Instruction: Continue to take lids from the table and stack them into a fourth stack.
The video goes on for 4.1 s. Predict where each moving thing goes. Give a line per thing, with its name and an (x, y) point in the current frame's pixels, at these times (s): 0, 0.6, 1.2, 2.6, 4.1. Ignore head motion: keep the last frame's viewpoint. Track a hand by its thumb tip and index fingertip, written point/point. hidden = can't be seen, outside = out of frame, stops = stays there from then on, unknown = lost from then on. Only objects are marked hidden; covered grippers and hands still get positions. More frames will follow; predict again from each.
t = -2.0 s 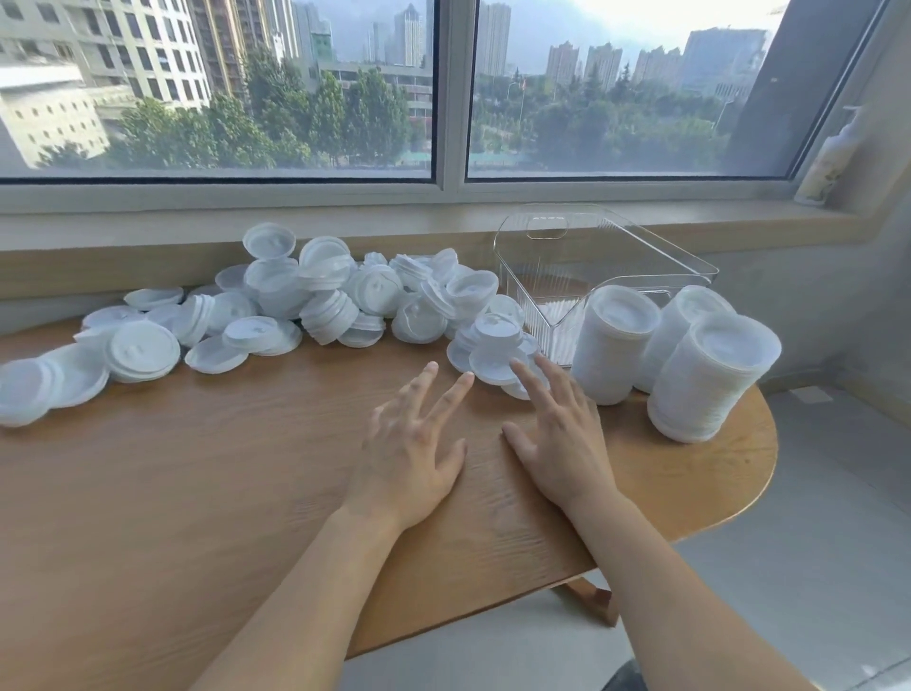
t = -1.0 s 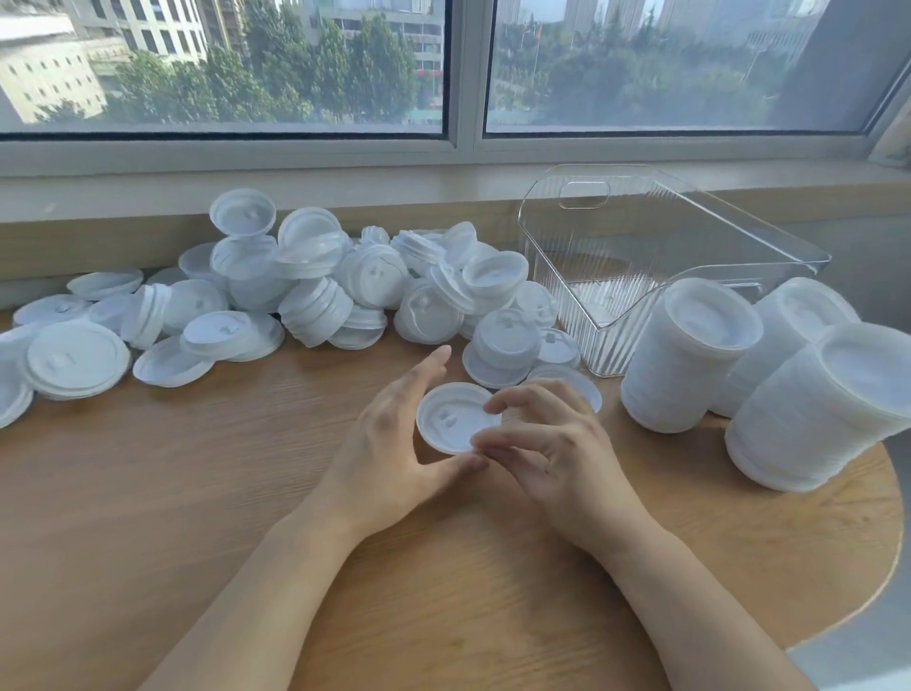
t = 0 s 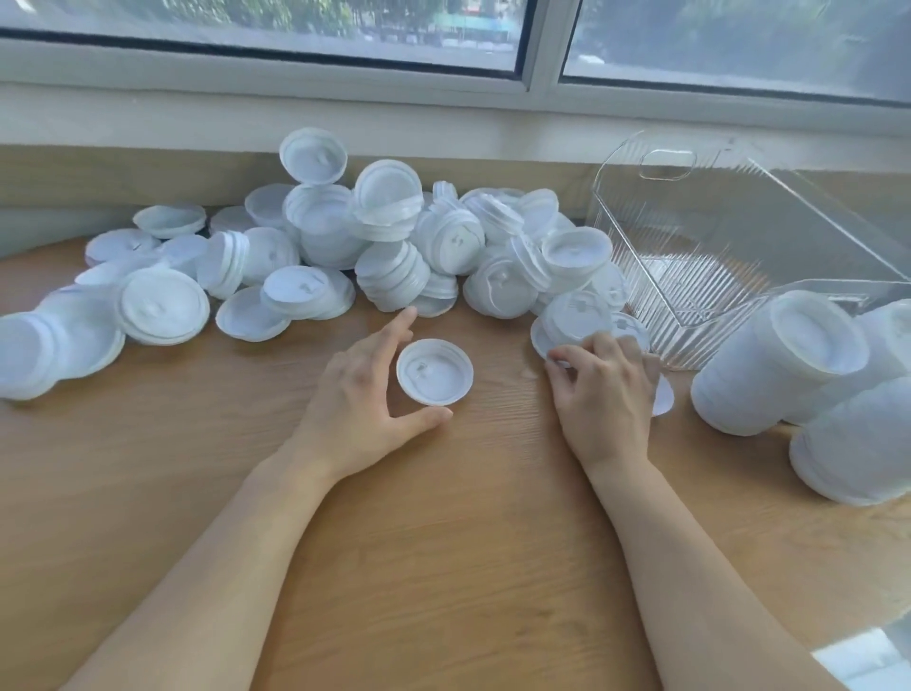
stack of white plastic lids: (434, 372) (434, 372) (392, 373) (393, 361) (391, 361)
white plastic lid: (559, 336) (430, 320) (383, 347) (386, 348) hidden
white plastic lid: hidden (540, 334) (540, 334) (540, 334) (429, 321)
left hand: (449, 418)/(412, 309) (391, 397)/(337, 295) (402, 394)/(350, 292) (403, 385)/(353, 289) (404, 394)/(351, 287)
right hand: (556, 363)/(557, 363) (449, 349)/(449, 348) (406, 375)/(400, 374) (418, 356)/(428, 320) (446, 351)/(465, 275)

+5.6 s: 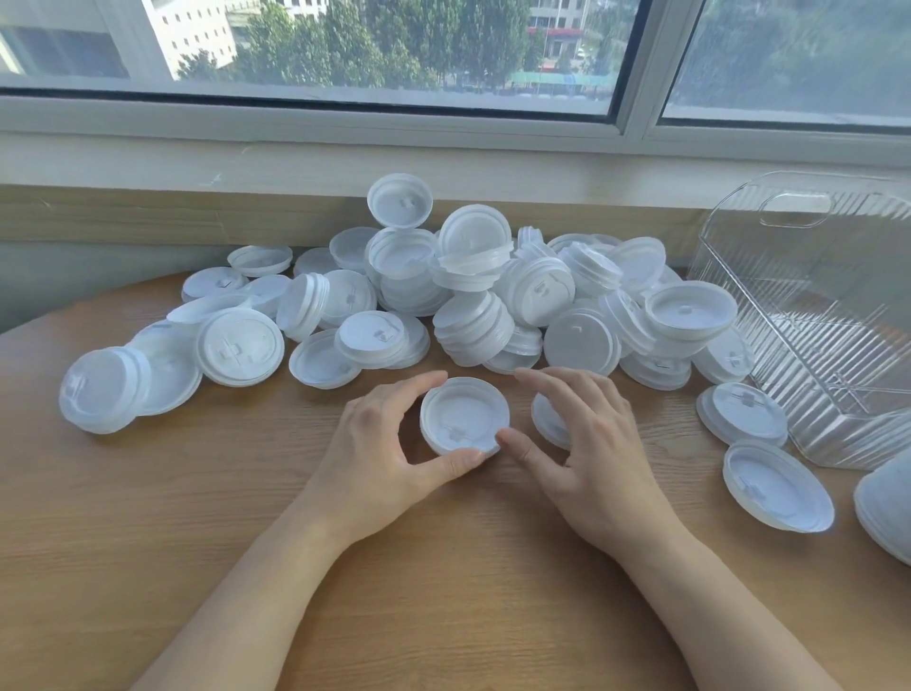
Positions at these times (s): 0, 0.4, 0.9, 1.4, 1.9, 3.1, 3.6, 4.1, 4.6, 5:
white plastic lid: (552, 417) (537, 402) (529, 404) (537, 389) (485, 387) (464, 407) hidden hidden hidden hidden
white plastic lid: (581, 343) (581, 343) (581, 343) (581, 343) (581, 343) (580, 341) (540, 354) (469, 403) (467, 410) (463, 411)
right hand: (504, 428)/(517, 374) (517, 442)/(533, 377) (516, 429)/(554, 364) (553, 391)/(581, 340) (509, 431)/(509, 408) (577, 386)/(592, 349) (554, 392)/(565, 385) (502, 438)/(497, 433) (507, 422)/(499, 376) (498, 424)/(497, 380)

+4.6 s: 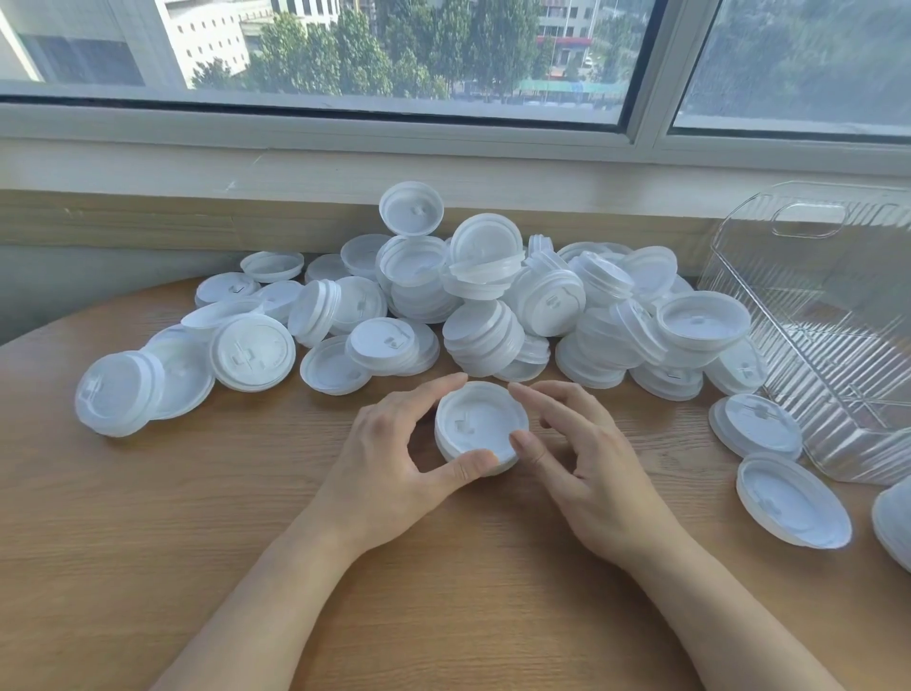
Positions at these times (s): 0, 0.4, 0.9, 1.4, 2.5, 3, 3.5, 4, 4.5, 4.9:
stack of white plastic lids: (481, 427) (477, 428) (462, 414) (468, 418) (459, 435) (429, 430) (440, 444) (437, 427) (438, 429) (428, 419)
white plastic lid: hidden hidden hidden hidden (549, 366) (513, 360) (448, 392) (437, 417) (438, 422) hidden
left hand: (495, 462)/(469, 374) (500, 468)/(467, 371) (490, 449)/(451, 370) (491, 453)/(457, 372) (483, 481)/(448, 387) (451, 479)/(424, 383) (463, 484)/(436, 390) (458, 481)/(428, 369) (457, 464)/(430, 377) (445, 452)/(417, 371)
right hand: (518, 432)/(509, 385) (509, 433)/(507, 389) (511, 399)/(507, 358) (508, 381)/(490, 353) (557, 387)/(558, 365) (541, 392)/(539, 392) (485, 415)/(484, 421) (463, 441)/(462, 444) (469, 434)/(474, 385) (479, 448)/(497, 396)

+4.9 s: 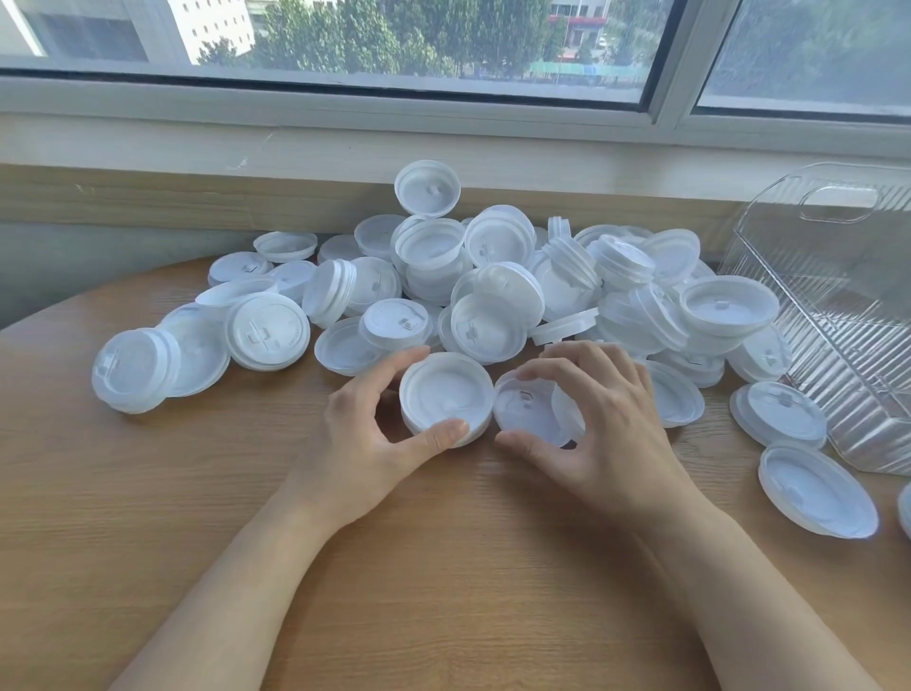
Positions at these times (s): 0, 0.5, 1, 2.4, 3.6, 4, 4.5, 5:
stack of white plastic lids: (447, 400) (445, 399) (456, 409) (469, 409) (464, 404) (470, 416) (473, 414) (471, 402)
white plastic lid: (534, 407) (534, 400) (497, 352) (465, 395) hidden hidden hidden hidden
white plastic lid: hidden hidden (585, 335) (568, 363) (560, 377) (477, 391) (476, 394) (470, 385)
left hand: (465, 434)/(435, 352) (469, 430)/(429, 345) (480, 461)/(449, 357) (477, 442)/(451, 347) (472, 440)/(449, 348) (480, 455)/(461, 360) (470, 432)/(456, 347) (458, 409)/(444, 347)
right hand: (499, 430)/(517, 379) (515, 435)/(522, 431) (525, 391)/(524, 392) (555, 377)/(576, 337) (586, 361)/(575, 351) (510, 402)/(506, 363) (502, 412)/(504, 356) (517, 474)/(514, 370)

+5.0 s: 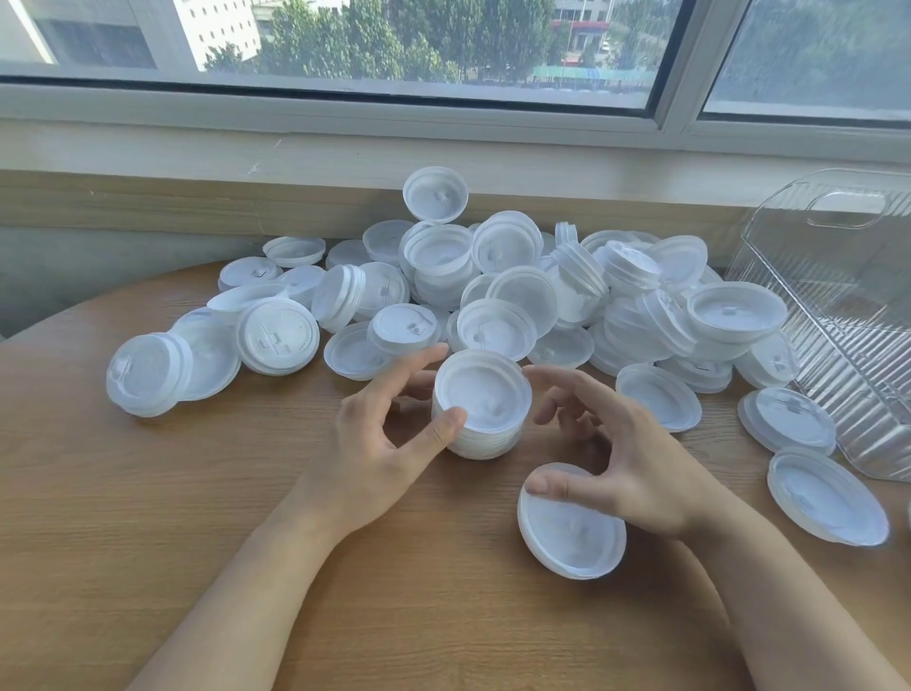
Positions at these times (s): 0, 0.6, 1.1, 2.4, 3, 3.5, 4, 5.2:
white plastic lid: (571, 521) (564, 434) (564, 417) (564, 417) (564, 417) (564, 417) (574, 405) (488, 390)
white plastic lid: hidden hidden hidden (542, 352) (494, 390) (493, 398) (486, 407) hidden
left hand: (468, 414)/(454, 353) (457, 409)/(450, 352) (458, 409)/(451, 352) (464, 415)/(459, 354) (463, 403)/(463, 350) (462, 415)/(467, 366) (472, 423)/(468, 355) (488, 447)/(466, 348)
right hand: (527, 480)/(523, 376) (572, 397)/(570, 396) (584, 379)/(591, 375) (561, 388)/(558, 388) (511, 411)/(521, 346) (503, 424)/(512, 356) (543, 412)/(547, 358) (513, 423)/(506, 417)

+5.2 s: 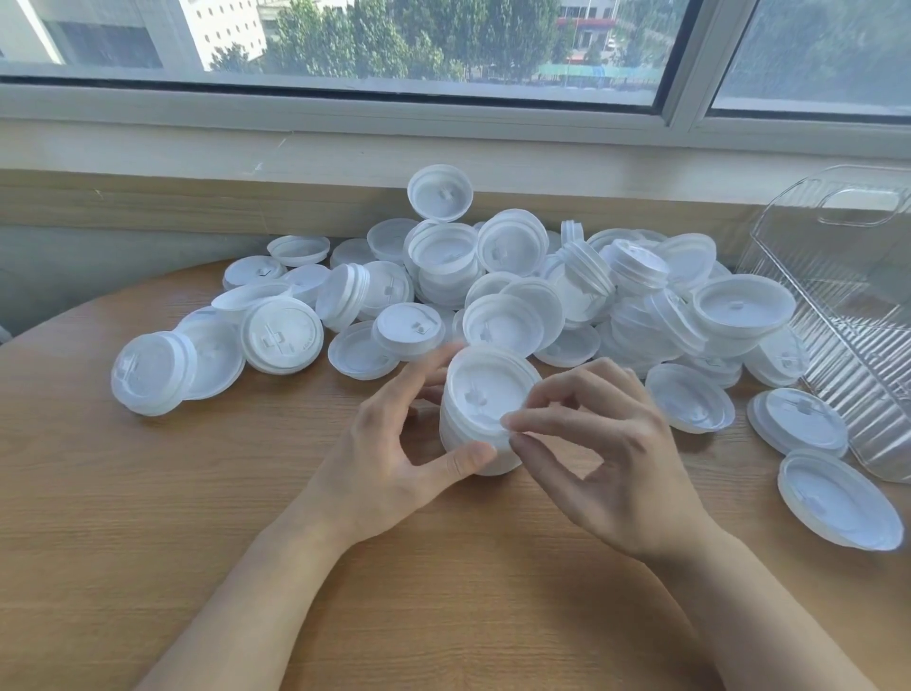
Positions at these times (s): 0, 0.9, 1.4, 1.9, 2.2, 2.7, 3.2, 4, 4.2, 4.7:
stack of white plastic lids: (487, 423) (490, 418) (475, 409) (473, 407) (474, 406) (474, 408) (471, 421) (470, 406) (465, 401) (468, 395)
white plastic lid: (503, 325) (503, 325) (503, 325) (515, 327) (535, 317) (529, 316) (479, 375) (473, 389) (467, 385) (470, 379)
left hand: (493, 447)/(470, 347) (476, 415)/(464, 350) (489, 438)/(453, 344) (490, 440)/(448, 348) (491, 440)/(452, 350) (491, 443)/(452, 348) (489, 437)/(448, 349) (478, 425)/(452, 348) (484, 433)/(450, 343) (487, 437)/(443, 334)
right hand: (518, 424)/(510, 418) (514, 427)/(517, 348) (542, 375)/(521, 330) (536, 378)/(535, 345) (561, 362)/(557, 354) (551, 370)/(555, 364) (508, 407)/(513, 398) (503, 409)/(504, 349) (501, 410)/(501, 347) (540, 382)/(543, 349)

